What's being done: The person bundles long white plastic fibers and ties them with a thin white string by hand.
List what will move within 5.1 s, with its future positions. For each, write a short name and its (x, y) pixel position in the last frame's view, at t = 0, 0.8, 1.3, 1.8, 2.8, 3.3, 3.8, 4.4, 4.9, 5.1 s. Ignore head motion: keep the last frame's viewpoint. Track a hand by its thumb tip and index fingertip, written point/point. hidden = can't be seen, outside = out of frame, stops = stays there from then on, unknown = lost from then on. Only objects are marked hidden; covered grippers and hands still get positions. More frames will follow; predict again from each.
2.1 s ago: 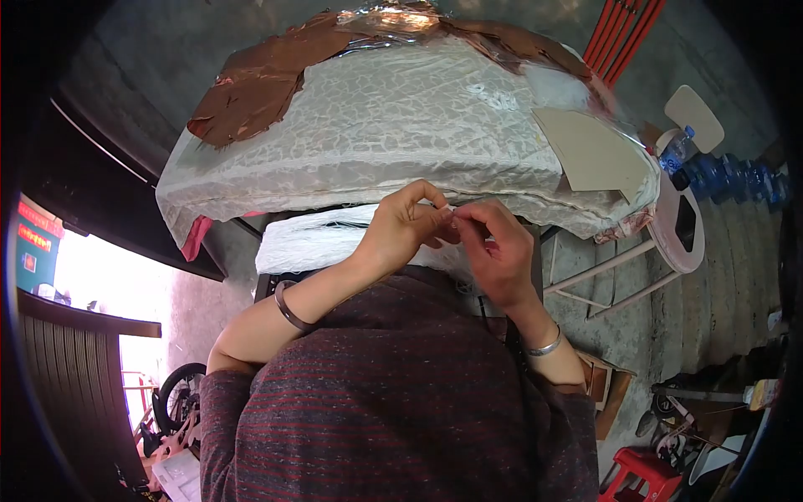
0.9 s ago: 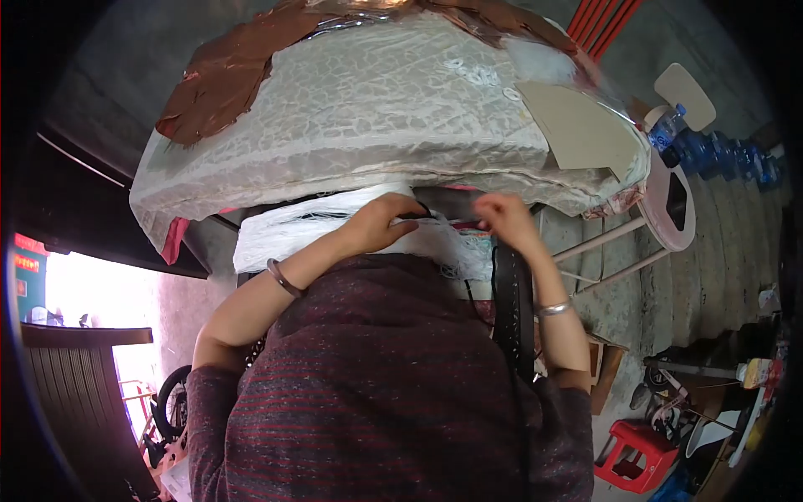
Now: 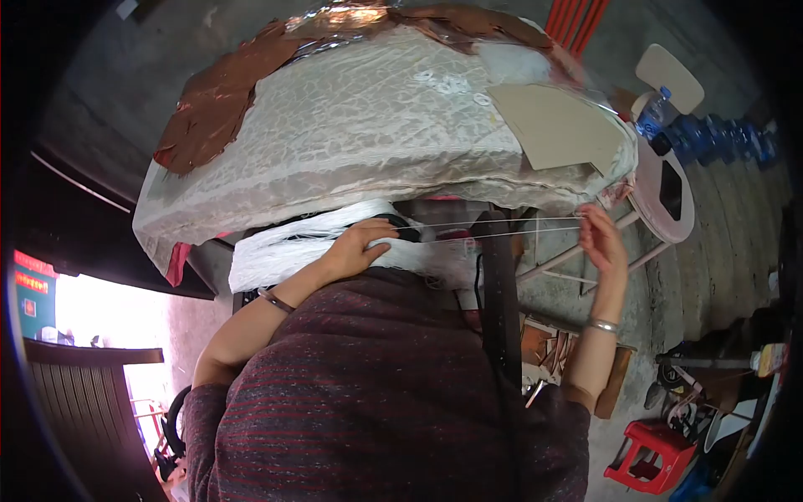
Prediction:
thin white string: (527, 225) (525, 238) (650, 168) outside (168, 177) (273, 197) (329, 167) (371, 178) (379, 196) (381, 199)
left hand: (388, 248)/(398, 236) (424, 170)/(421, 179) (636, 155)/(625, 138) (256, 84)/(259, 102) (128, 193)/(178, 190) (244, 204)/(260, 209) (320, 201)/(329, 212) (352, 198)/(360, 205) (369, 199)/(372, 196) (372, 193)/(374, 194)
right hand: (592, 213)/(585, 209) (689, 368)/(691, 368) (702, 201)/(666, 174) (649, 20)/(615, 23) (175, 135)/(178, 123) (291, 196)/(290, 197) (336, 169)/(324, 167) (369, 183)/(356, 183) (385, 197)/(373, 196) (393, 194)/(382, 190)

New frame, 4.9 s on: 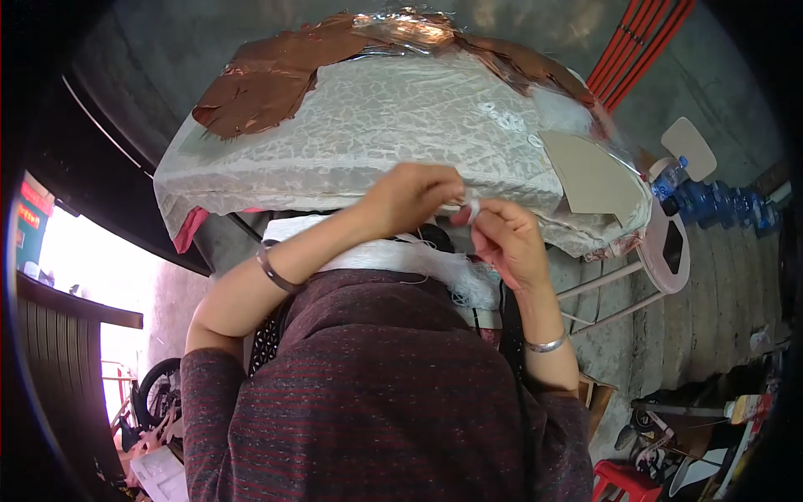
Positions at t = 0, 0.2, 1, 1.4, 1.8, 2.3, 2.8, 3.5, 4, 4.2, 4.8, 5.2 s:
thin white string: (472, 208) (471, 212) (456, 219) (486, 203) (465, 216) (467, 212) (461, 213) (461, 211) (470, 221) (462, 200) (422, 100) (465, 140)
left hand: (464, 209)/(462, 207) (470, 204)/(468, 205) (466, 198)/(461, 201) (450, 218)/(453, 219) (458, 222)/(470, 203) (457, 210)/(458, 203) (455, 220)/(458, 218) (452, 212)/(452, 205) (463, 226)/(462, 221) (459, 204)/(459, 206) (430, 99)/(431, 110) (448, 162)/(451, 169)
right hand: (479, 210)/(466, 206) (482, 209)/(470, 204) (467, 220)/(457, 212) (490, 210)/(479, 200) (466, 227)/(465, 215) (468, 224)/(473, 206) (471, 221)/(469, 214) (466, 224)/(466, 204) (477, 213)/(470, 207) (480, 197)/(472, 184) (436, 102)/(433, 100) (473, 127)/(470, 126)

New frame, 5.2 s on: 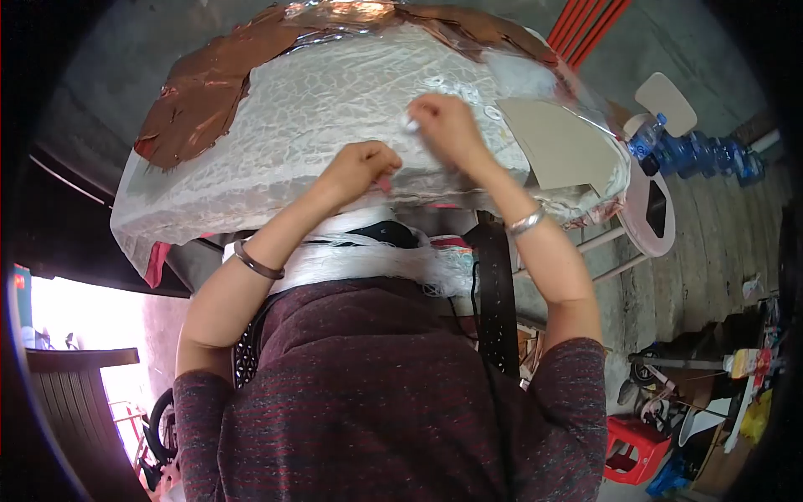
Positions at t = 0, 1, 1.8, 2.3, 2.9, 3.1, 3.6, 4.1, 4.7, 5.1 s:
thin white string: (412, 124) (477, 98) stops
thin white string: hidden (398, 212) (555, 245) (615, 294) (544, 197) (598, 205) (447, 46) (206, 262) (307, 235) (348, 182)
left hand: (392, 157)/(396, 164) (388, 198)/(392, 201) (449, 218)/(448, 222) (533, 280)/(527, 282) (566, 157)/(553, 151) (598, 209)/(592, 189) (303, 90)/(340, 141) (110, 312)/(104, 309) (308, 229)/(322, 242) (340, 239)/(351, 240)
right hand: (417, 111)/(414, 109) (401, 231)/(399, 234) (614, 260)/(615, 252) (693, 317)/(699, 306) (651, 293)/(650, 288) (616, 221)/(609, 185) (543, 38)/(497, 34) (343, 173)/(331, 186) (305, 235)/(298, 248) (354, 198)/(343, 203)

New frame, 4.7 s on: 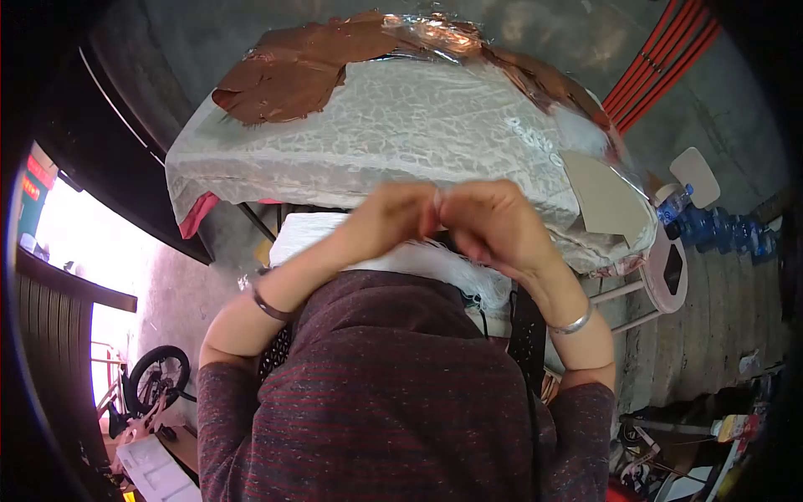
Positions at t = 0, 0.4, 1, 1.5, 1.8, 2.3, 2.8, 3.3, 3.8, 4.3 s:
thin white string: (439, 205) (477, 176) (503, 185) (495, 216) (485, 218) (510, 202) (492, 228) (496, 240) (503, 233) (515, 227)
left hand: (438, 201)/(439, 218) (458, 218)/(463, 223) (488, 217)/(484, 228) (492, 199)/(490, 212) (490, 207)/(487, 219) (498, 216)/(497, 229) (492, 238)/(503, 224) (506, 256)/(500, 245) (511, 240)/(498, 242) (516, 218)/(519, 224)
right hand: (448, 201)/(436, 211) (479, 189)/(467, 191) (501, 201)/(487, 202) (509, 216)/(493, 212) (495, 223)/(483, 225) (508, 217)/(497, 201) (493, 254)/(487, 236) (505, 263)/(494, 243) (515, 237)/(510, 224) (523, 225)/(525, 215)

